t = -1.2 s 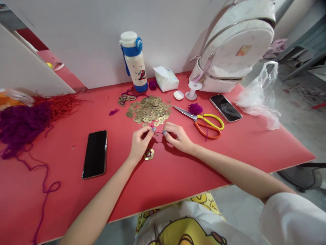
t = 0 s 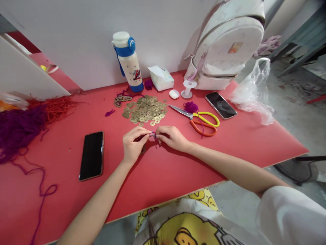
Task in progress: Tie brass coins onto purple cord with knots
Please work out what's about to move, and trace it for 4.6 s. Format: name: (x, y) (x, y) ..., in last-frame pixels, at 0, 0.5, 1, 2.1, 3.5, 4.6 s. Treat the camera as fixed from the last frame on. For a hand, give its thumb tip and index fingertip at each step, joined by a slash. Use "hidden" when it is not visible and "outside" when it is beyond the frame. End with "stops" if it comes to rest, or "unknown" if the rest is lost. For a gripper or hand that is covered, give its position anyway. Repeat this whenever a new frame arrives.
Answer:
left hand: (150, 132)/(152, 135) (157, 136)/(155, 139) (153, 134)/(155, 135) (154, 134)/(156, 134) (154, 135)/(156, 134) (151, 132)/(151, 131)
right hand: (157, 136)/(158, 140) (157, 131)/(162, 138) (155, 140)/(154, 142) (157, 129)/(157, 131) (159, 130)/(159, 130) (156, 132)/(157, 134)

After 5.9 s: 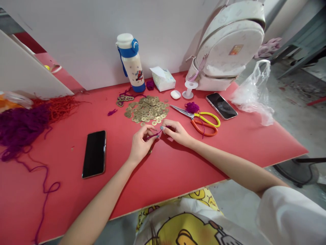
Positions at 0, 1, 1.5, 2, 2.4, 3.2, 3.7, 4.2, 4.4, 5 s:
brass coin charm on purple cord: (150, 150) (149, 150) (156, 137) (149, 150) (149, 150) (148, 150) (149, 149) (154, 136) (148, 149) (150, 152)
left hand: (157, 136)/(156, 131) (155, 131)/(155, 136) (157, 133)/(157, 140) (157, 133)/(155, 133) stops
right hand: (161, 128)/(167, 134) (156, 134)/(158, 133) (160, 129)/(162, 137) (159, 131)/(160, 137) (160, 129)/(158, 129) (157, 133)/(157, 133) (159, 134)/(157, 136) (158, 135)/(158, 139) (155, 136)/(159, 138) (158, 135)/(158, 138)

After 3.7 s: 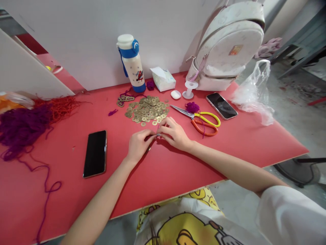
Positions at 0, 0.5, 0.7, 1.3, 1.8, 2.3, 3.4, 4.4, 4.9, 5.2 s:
brass coin charm on purple cord: (149, 148) (155, 135) (149, 149) (151, 151) (152, 152) (152, 152) (150, 150) stops
right hand: (159, 133)/(157, 135) (158, 135)/(159, 139) (156, 135)/(159, 138) (158, 134)/(159, 137) (159, 133)/(159, 135) (160, 129)/(161, 132) (159, 133)/(159, 133) (161, 128)/(160, 129) stops

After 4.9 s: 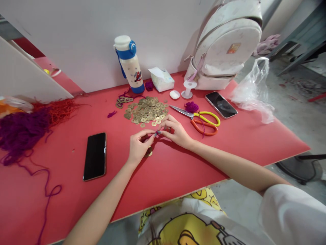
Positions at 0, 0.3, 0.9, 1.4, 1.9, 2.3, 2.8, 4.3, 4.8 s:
right hand: (159, 131)/(158, 131) (160, 130)/(160, 130) (158, 137)/(159, 139) (158, 134)/(157, 130) (158, 133)/(157, 133) (159, 132)/(158, 133) (160, 130)/(158, 131) stops

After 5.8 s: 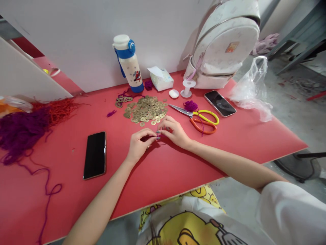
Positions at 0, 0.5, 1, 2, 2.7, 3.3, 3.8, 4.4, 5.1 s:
brass coin charm on purple cord: (156, 138) (147, 149) (148, 149) (150, 150) stops
left hand: (157, 136)/(156, 138) (152, 131)/(153, 132) (155, 132)/(154, 134) (153, 133)/(154, 132) (157, 134)/(158, 134) (155, 133)/(157, 134) (156, 134)/(158, 134) (154, 132)/(154, 132) (156, 133)/(154, 133)

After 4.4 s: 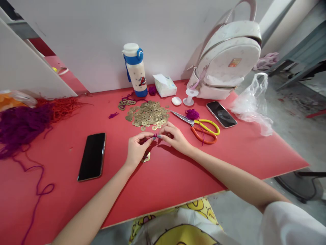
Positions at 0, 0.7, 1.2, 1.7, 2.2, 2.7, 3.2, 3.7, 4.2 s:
left hand: (155, 137)/(155, 137) (156, 139)/(154, 138) (158, 140)/(158, 141) (157, 139)/(154, 143) (159, 140)/(158, 141) (154, 137)/(153, 140) (159, 143)/(157, 147) (154, 137)/(153, 140) (154, 137)/(154, 139)
right hand: (158, 135)/(159, 137) (158, 142)/(160, 144) (160, 137)/(163, 142) (164, 132)/(168, 137) (162, 131)/(164, 137) (157, 140)/(156, 142) stops

